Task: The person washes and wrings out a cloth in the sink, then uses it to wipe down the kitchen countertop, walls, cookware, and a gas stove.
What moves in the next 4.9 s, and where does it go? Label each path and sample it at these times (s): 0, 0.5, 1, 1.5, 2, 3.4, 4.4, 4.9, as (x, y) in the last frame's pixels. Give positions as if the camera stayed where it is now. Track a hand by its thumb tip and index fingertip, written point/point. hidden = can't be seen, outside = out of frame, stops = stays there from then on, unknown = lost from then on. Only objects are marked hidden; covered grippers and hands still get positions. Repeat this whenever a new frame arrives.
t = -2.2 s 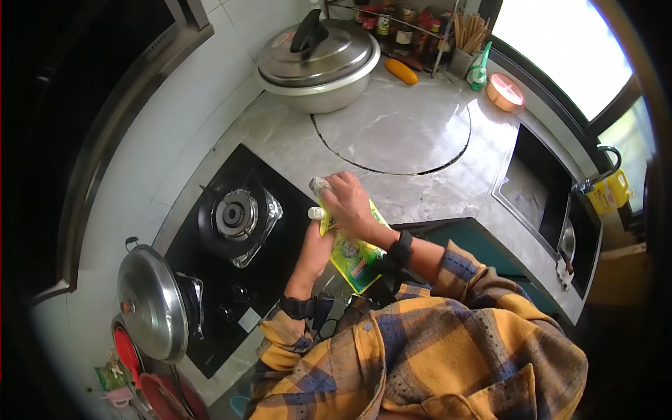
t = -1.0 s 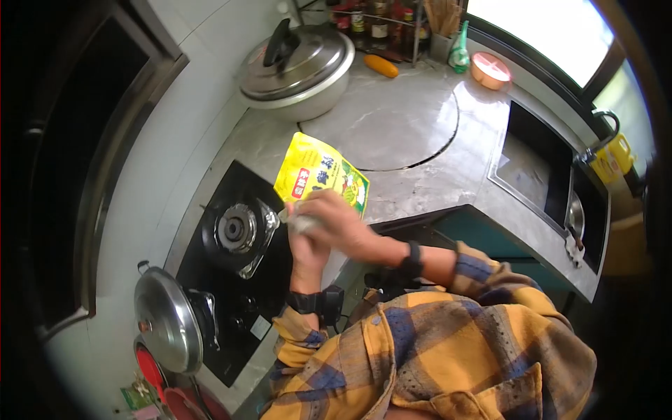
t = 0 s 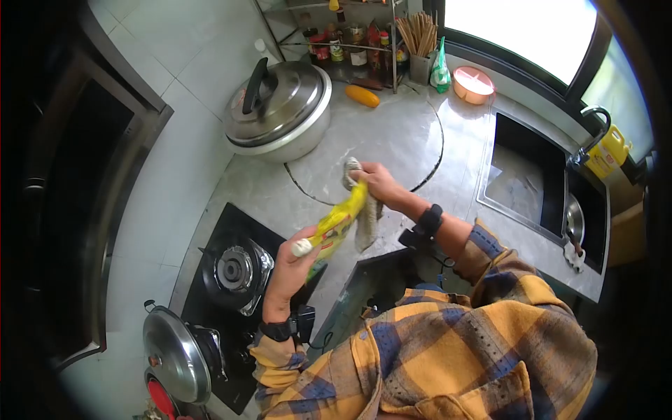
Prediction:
yellow spouted seasoning pouch: (333, 227) (334, 231) (349, 223) (355, 222) (357, 222) (373, 192) (369, 185) (315, 70)
grey dishcloth: (363, 204) (346, 178) (364, 171) (372, 171) (369, 178) (407, 137) (407, 154) (476, 154)
left hand: (319, 247)/(322, 228) (329, 179)/(337, 174) (320, 170)/(342, 163) (344, 208)/(343, 185) (346, 212)/(344, 186) (369, 170)/(367, 162) (360, 158)/(359, 153) (317, 48)/(317, 46)
right hand: (348, 177)/(346, 184) (351, 187)/(344, 169) (332, 185)/(333, 169) (363, 160)/(365, 155) (352, 163)/(354, 157) (404, 133)/(404, 124) (415, 156)/(417, 152) (481, 139)/(476, 138)

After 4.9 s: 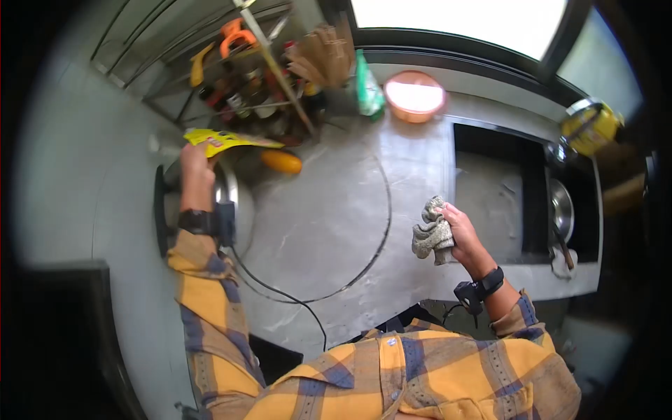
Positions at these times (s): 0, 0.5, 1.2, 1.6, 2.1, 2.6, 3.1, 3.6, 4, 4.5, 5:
yellow spouted seasoning pouch: (226, 141) (247, 149) stops
grey dishcloth: (434, 231) (482, 250) (484, 206) (462, 201) (462, 195) (464, 201) (463, 209) (482, 186) (483, 194) (502, 187) (523, 206)
left hand: (208, 140)/(209, 135) (286, 117)/(284, 112) (468, 199)/(472, 203) (453, 198)/(445, 210) (449, 185)/(457, 193) (450, 195)/(452, 200) (450, 192)/(458, 197) (463, 184)/(461, 196) (470, 184)/(469, 183) (511, 182)/(501, 183) (521, 206)/(515, 201)
right hand: (439, 210)/(432, 206) (496, 235)/(489, 224) (495, 193)/(493, 195) (471, 205)/(468, 194) (468, 188)/(467, 194) (469, 182)/(468, 186) (469, 195)/(465, 199) (492, 165)/(493, 164) (486, 195)/(482, 186) (514, 180)/(496, 181) (518, 201)/(515, 205)

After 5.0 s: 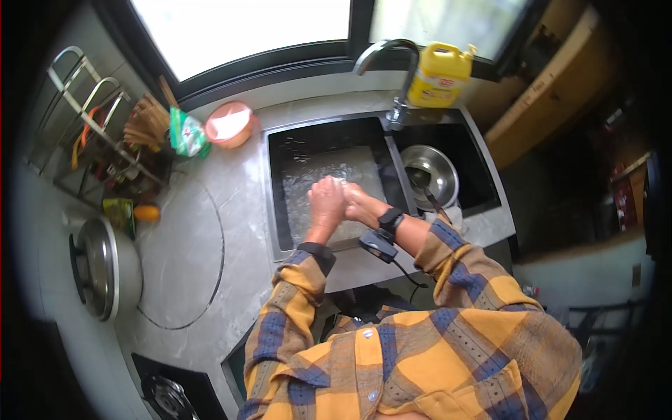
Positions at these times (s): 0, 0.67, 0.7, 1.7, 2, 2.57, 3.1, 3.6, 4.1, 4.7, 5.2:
grey dishcloth: (340, 186) (352, 173) (356, 174) (471, 76) (470, 74) (456, 82) (367, 194) (210, 386) (119, 364) (118, 366) (141, 393)
left hand: (340, 187)/(333, 184) (350, 161)/(334, 166) (351, 160)/(336, 164) (464, 66)/(472, 64) (458, 62)/(467, 59) (450, 71)/(458, 68) (374, 188)/(385, 169) (199, 402)/(195, 386) (182, 412)/(183, 399) outside outside
right hand: (328, 184)/(324, 188) (363, 146)/(364, 152) (367, 141)/(366, 150) (465, 36)/(462, 42) (460, 45)/(454, 47) (470, 62)/(458, 49) (413, 199)/(381, 161) (210, 369)/(211, 375) (103, 355)/(109, 365) (121, 365)/(120, 365) (142, 384)/(145, 392)

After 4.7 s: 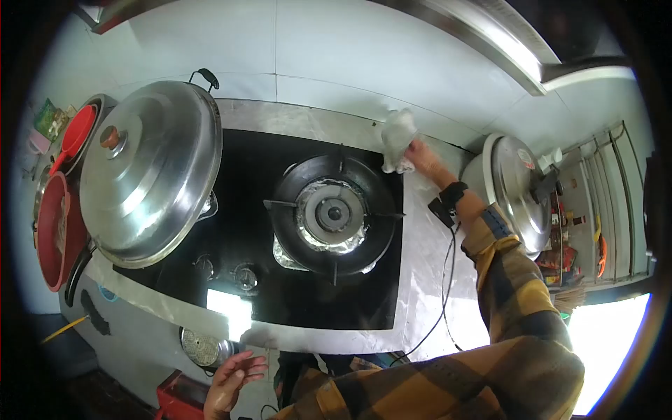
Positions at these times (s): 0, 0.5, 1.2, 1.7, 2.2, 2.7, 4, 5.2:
grey dishcloth: (397, 140) (331, 138) (306, 136) (250, 164) (264, 149) (250, 176) (280, 147) (361, 149)
left hand: (243, 370)/(250, 354) (203, 334)/(213, 321) (290, 312)/(295, 290) (306, 290)/(307, 277) (310, 283)/(311, 270) (303, 278)/(308, 271) (301, 276)/(305, 270) (308, 258)/(310, 267)
right hand: (401, 151)/(395, 141) (351, 157)/(334, 150) (318, 144)/(309, 141) (251, 184)/(232, 180) (286, 164)/(281, 166) (264, 183)/(242, 191) (311, 152)/(306, 154) (381, 170)/(373, 162)

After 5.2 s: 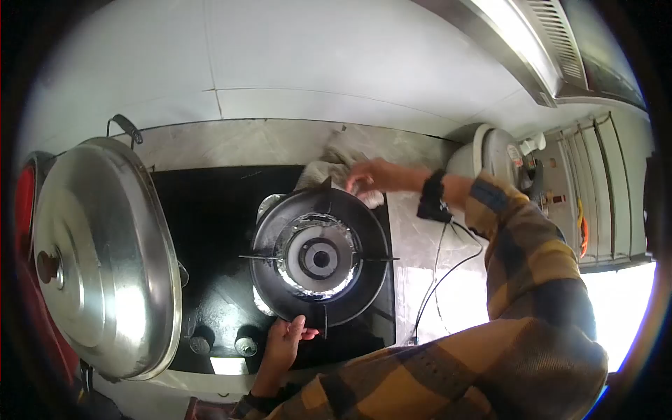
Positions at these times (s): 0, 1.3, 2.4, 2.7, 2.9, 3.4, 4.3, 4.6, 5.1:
grey dishcloth: (334, 175) (230, 200) (221, 266) (234, 274) (236, 252) (203, 316) (210, 293) (221, 258) (225, 308)
left hand: (301, 316)/(304, 321) (301, 320)/(301, 322) (278, 393)/(278, 379) (259, 401)/(261, 390) (255, 404)/(257, 394) (248, 404)/(250, 394) (247, 400)/(250, 390) (247, 402)/(250, 392) (256, 406)/(257, 395)
right hand: (359, 198)/(349, 190) (212, 199)/(213, 180) (222, 284)/(206, 257) (244, 299)/(229, 278) (238, 275)/(218, 253) (205, 327)/(192, 319) (213, 298)/(192, 285) (226, 261)/(218, 249) (240, 315)/(237, 310)

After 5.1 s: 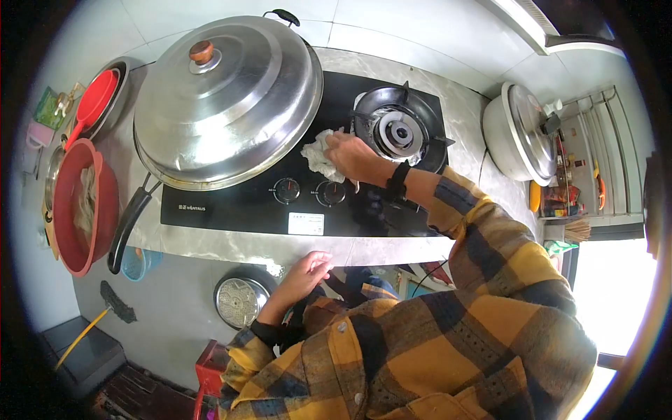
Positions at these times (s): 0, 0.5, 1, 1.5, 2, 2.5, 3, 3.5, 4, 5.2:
grey dishcloth: (326, 155) (362, 190) (402, 214) (440, 198) (401, 218) (391, 225) (412, 233) (267, 246) (261, 266) (261, 176)
left hand: (328, 265)/(330, 259) (330, 273)/(333, 266) (342, 285)/(345, 279) (373, 296)/(371, 290) (383, 299)/(380, 292) (354, 300)/(355, 293) (303, 293)/(307, 280) (245, 259)/(243, 236) (240, 267)/(244, 252) (252, 196)/(267, 179)
right hand: (337, 162)/(335, 158) (378, 201)/(373, 194) (397, 232)/(399, 207) (437, 218)/(437, 199) (395, 246)/(393, 226) (396, 250)/(390, 232) (404, 255)/(407, 243) (297, 222)/(264, 224) (263, 244)/(265, 248) (312, 294)/(308, 288)

